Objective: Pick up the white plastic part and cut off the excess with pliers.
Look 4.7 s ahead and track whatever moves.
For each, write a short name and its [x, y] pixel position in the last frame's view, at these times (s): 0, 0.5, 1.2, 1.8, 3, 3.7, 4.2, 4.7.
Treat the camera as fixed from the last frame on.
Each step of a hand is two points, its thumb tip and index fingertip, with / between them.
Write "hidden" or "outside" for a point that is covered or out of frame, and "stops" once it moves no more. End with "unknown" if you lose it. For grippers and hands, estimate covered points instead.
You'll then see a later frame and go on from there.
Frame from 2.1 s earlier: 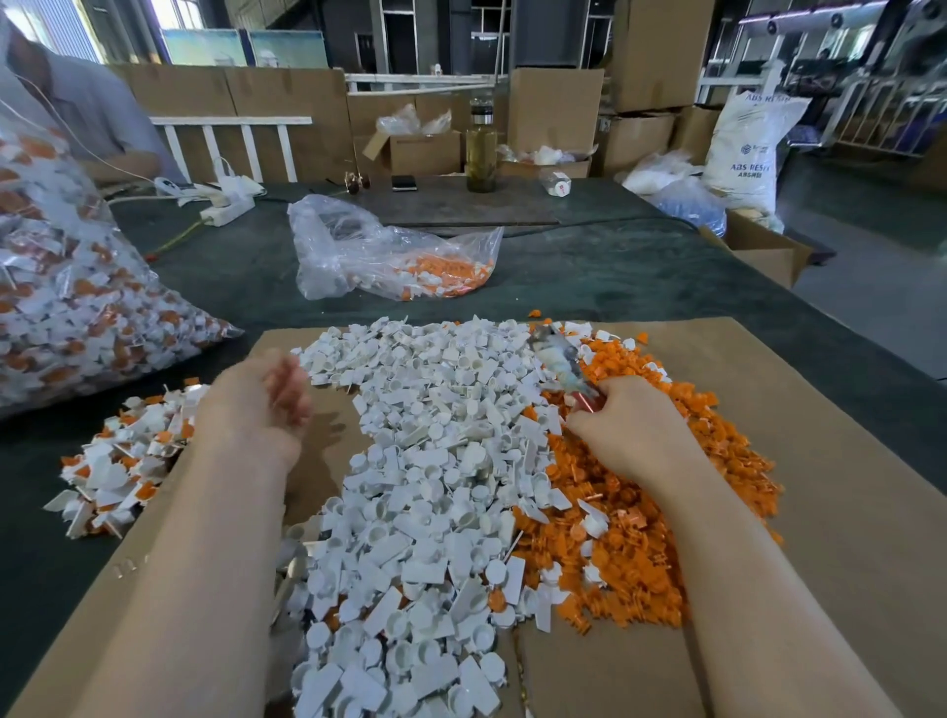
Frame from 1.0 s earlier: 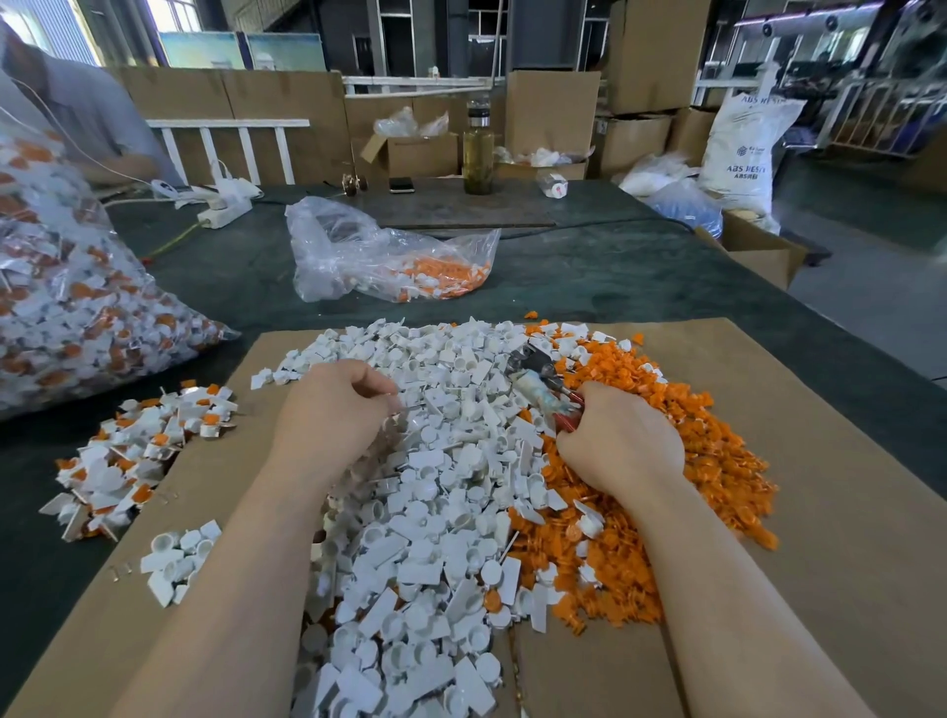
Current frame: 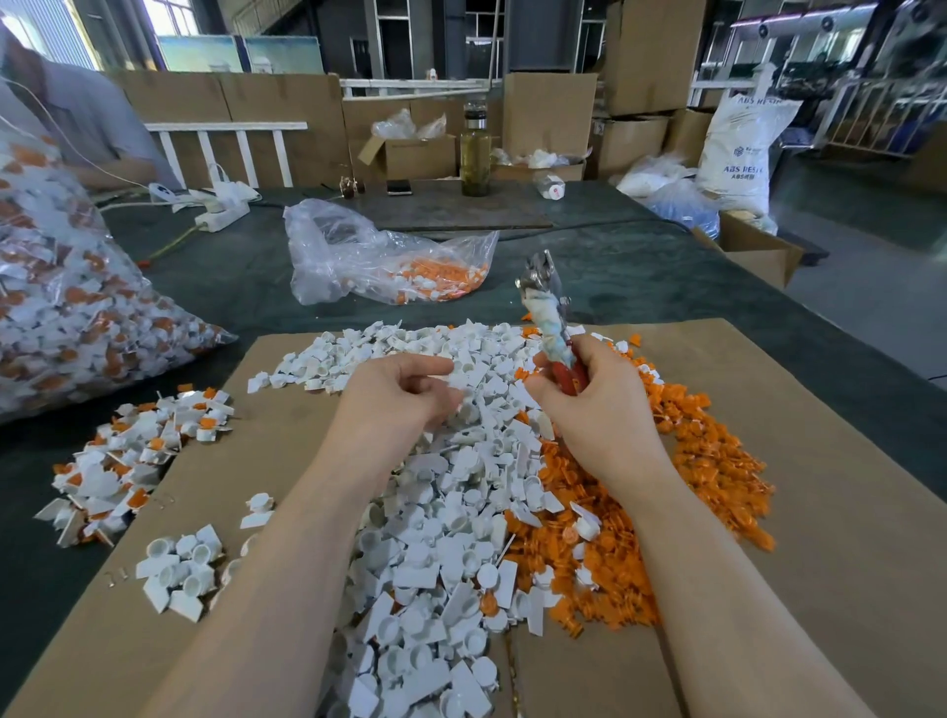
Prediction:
red-handled taped pliers: [550, 323] [516, 323] [521, 318] [520, 314] [488, 367] [525, 322] [538, 314] [523, 331]
small white plastic part: [453, 385] [480, 379] [502, 384] [490, 365] [422, 326] [458, 345] [488, 353] [440, 333]
small orange plastic part: [522, 375] [495, 383] [514, 380] [502, 371] [436, 323] [471, 349] [501, 356] [455, 335]
left hand: [459, 395]/[456, 367] [486, 379]/[484, 381] [498, 385]/[511, 381] [496, 363]/[497, 369] [434, 334]/[428, 332] [467, 345]/[454, 347] [493, 356]/[487, 351] [451, 341]/[443, 337]
right hand: [529, 371]/[538, 356] [499, 380]/[515, 360] [512, 377]/[521, 349] [510, 370]/[517, 346] [485, 436]/[494, 419] [501, 365]/[511, 382] [504, 353]/[510, 367] [495, 393]/[497, 383]

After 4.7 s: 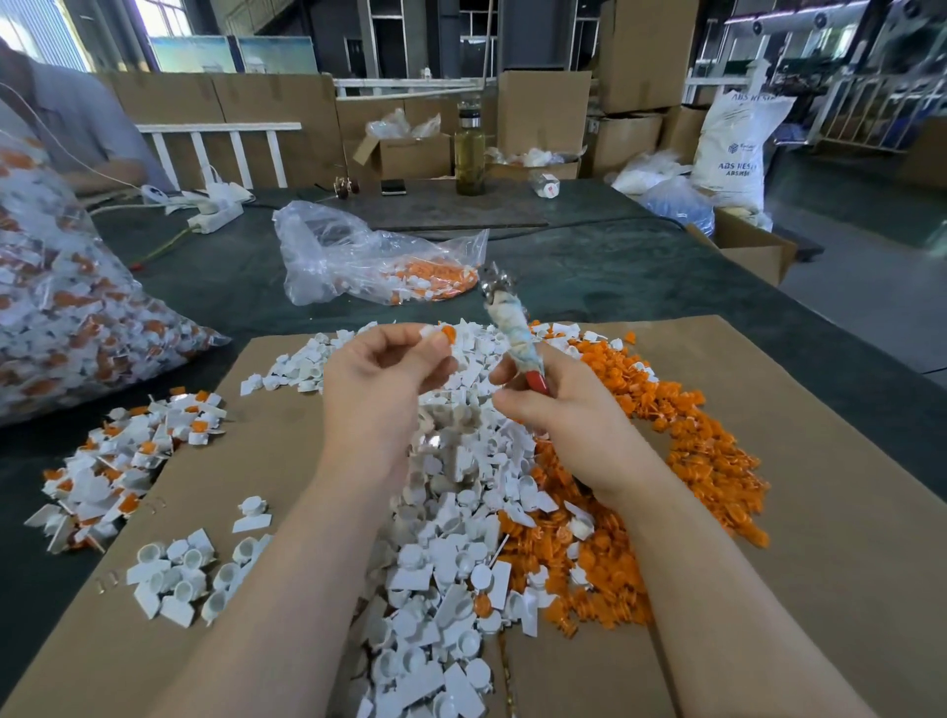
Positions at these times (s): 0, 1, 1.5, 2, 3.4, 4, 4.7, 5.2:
red-handled taped pliers: [515, 330] [475, 372] [541, 343] [550, 376] [549, 323] [538, 315] [538, 316] [526, 316]
small white plastic part: [432, 333] [403, 327] hidden hidden hidden hidden hidden hidden
small orange plastic part: [447, 335] [418, 326] hidden hidden hidden hidden hidden hidden
small white plastic part: hidden hidden hidden hidden [420, 362] [461, 353] [490, 353] [492, 355]
small orange plastic part: hidden hidden hidden hidden [527, 378] [501, 357] stops
left hand: [443, 341]/[435, 336] [412, 335]/[412, 333] [226, 402]/[234, 424] [211, 390]/[218, 375] [416, 361]/[418, 355] [474, 359]/[458, 349] [497, 357]/[490, 353] [500, 358]/[499, 357]
right hand: [487, 392]/[489, 383] [483, 418]/[491, 426] [548, 387]/[558, 399] [564, 413]/[574, 414] [532, 363]/[534, 368] [507, 356]/[519, 373] [507, 349]/[525, 355] [503, 358]/[517, 359]

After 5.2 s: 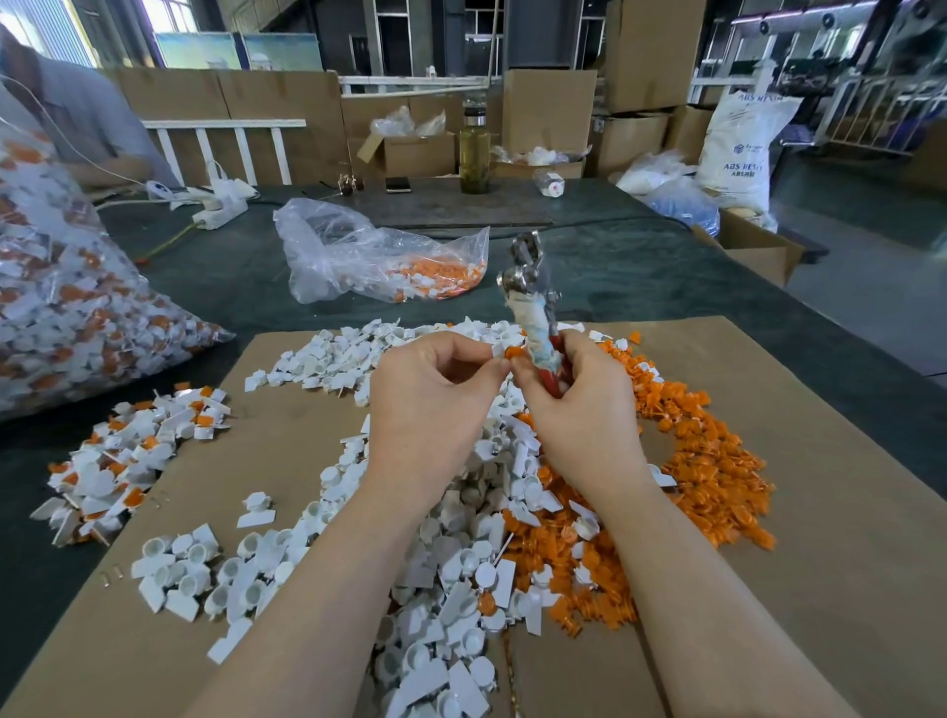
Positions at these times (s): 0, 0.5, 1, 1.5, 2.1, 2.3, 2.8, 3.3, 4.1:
red-handled taped pliers: [533, 315] [533, 320] [514, 338] [529, 314] [528, 316] [515, 331] [488, 366] [482, 370] [552, 370]
small white plastic part: [499, 354] [472, 347] [441, 330] [476, 350] [488, 355] [448, 334] [424, 319] [414, 324] hidden
small orange plastic part: [513, 354] [486, 350] [457, 330] [489, 354] [501, 356] [463, 335] [441, 318] [429, 319] hidden
left hand: [506, 357]/[505, 356] [482, 347]/[470, 349] [451, 336]/[445, 335] [485, 348]/[473, 353] [495, 351]/[489, 356] [455, 338]/[447, 339] [438, 325]/[432, 325] [424, 327]/[422, 329] [192, 433]/[196, 423]
right hand: [510, 356]/[523, 357] [505, 378]/[501, 369] [498, 407]/[493, 399] [501, 356]/[508, 378] [501, 356]/[511, 377] [492, 390]/[501, 396] [480, 422]/[488, 424] [487, 415]/[493, 416] [565, 406]/[580, 419]

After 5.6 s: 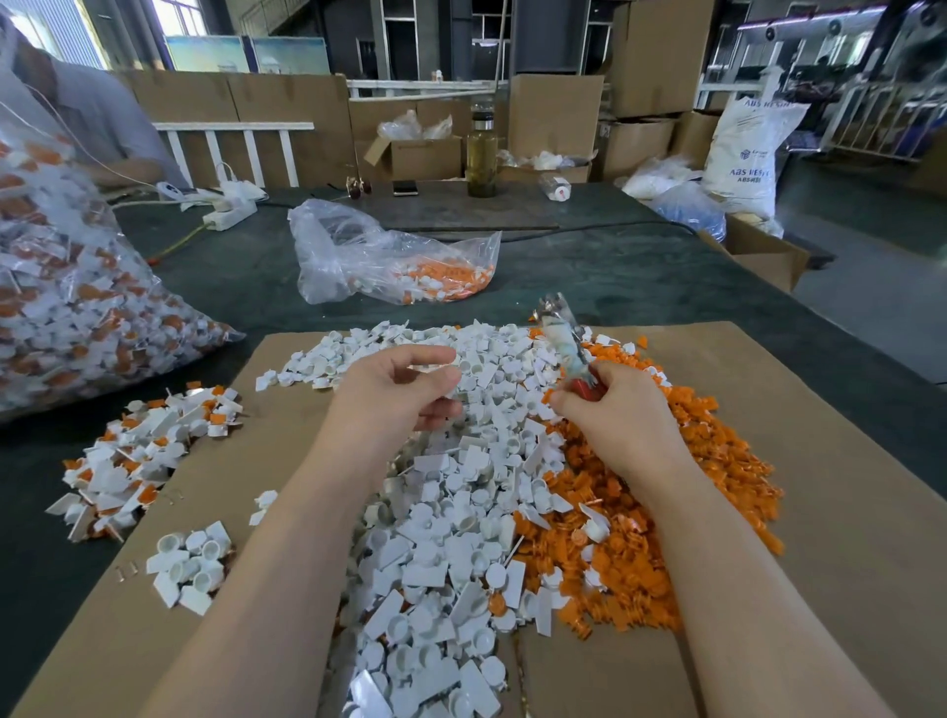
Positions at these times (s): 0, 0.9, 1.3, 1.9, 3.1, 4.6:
red-handled taped pliers: [567, 346] [561, 317] [544, 322] [548, 321] [515, 372] [588, 350]
small white plastic part: [448, 370] [497, 373] [499, 366] [510, 362] [448, 335] hidden
small orange plastic part: hidden [519, 373] [516, 362] [523, 361] [464, 332] hidden
left hand: [456, 371]/[453, 356] [503, 387]/[490, 369] [512, 377]/[494, 373] [516, 369]/[519, 371] [458, 340]/[456, 339] unknown
right hand: [553, 386]/[562, 402] [523, 363]/[530, 367] [518, 361]/[532, 363] [519, 361]/[535, 356] [512, 440]/[504, 418] [587, 396]/[597, 409]

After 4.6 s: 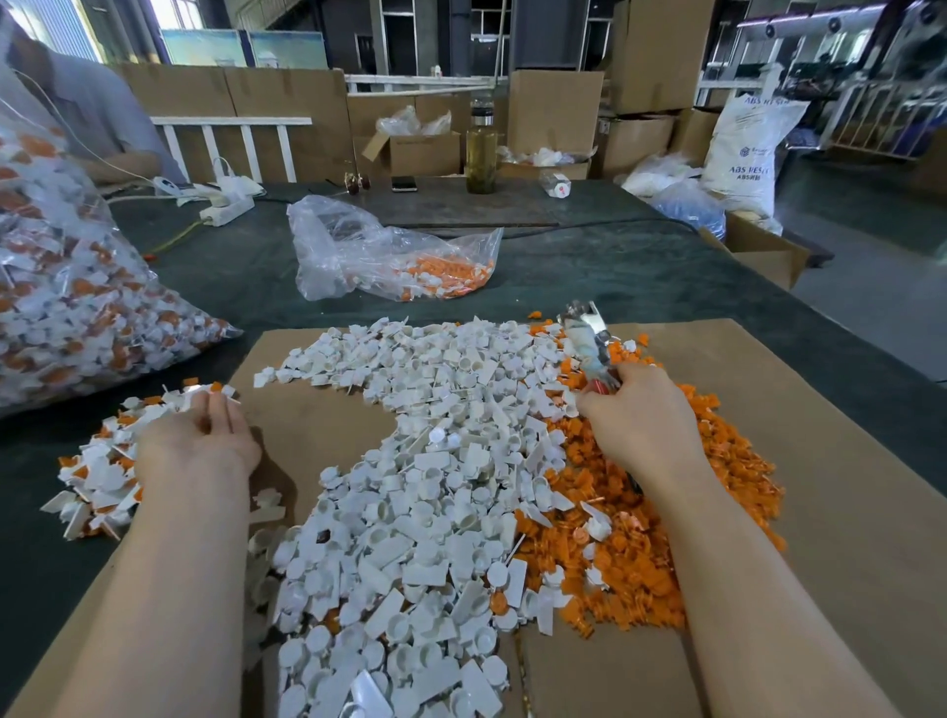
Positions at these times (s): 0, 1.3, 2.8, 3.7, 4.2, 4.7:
red-handled taped pliers: [589, 348] [566, 372] [559, 315] [554, 316] [529, 322] [529, 345]
small white plastic part: hidden [411, 379] [508, 352] [517, 359] [507, 357] [461, 333]
small orange plastic part: hidden hidden [526, 349] [530, 355] [519, 362] [478, 334]
right hand: [588, 394]/[599, 407] [570, 402]/[594, 413] [525, 354]/[547, 352] [523, 360]/[543, 355] [520, 376]/[526, 376] [519, 410]/[524, 400]

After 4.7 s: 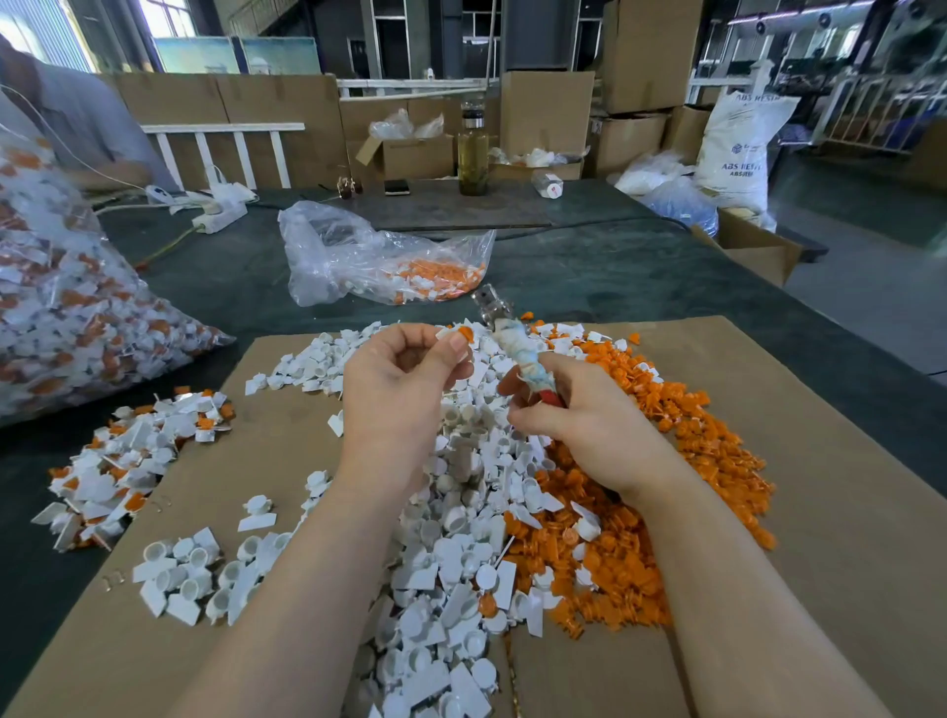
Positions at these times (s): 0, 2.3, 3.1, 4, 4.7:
red-handled taped pliers: [516, 345] [554, 389] [548, 390] [565, 307] [543, 316]
small white plastic part: hidden hidden [364, 385] [486, 364] [505, 355]
left hand: [455, 338]/[453, 342] [262, 368]/[265, 367] [368, 377]/[360, 391] [495, 367]/[489, 363] [512, 360]/[503, 352]
right hand: [507, 410]/[514, 400] [569, 418]/[581, 423] [563, 414]/[583, 424] [522, 351]/[530, 345] [514, 357]/[537, 355]

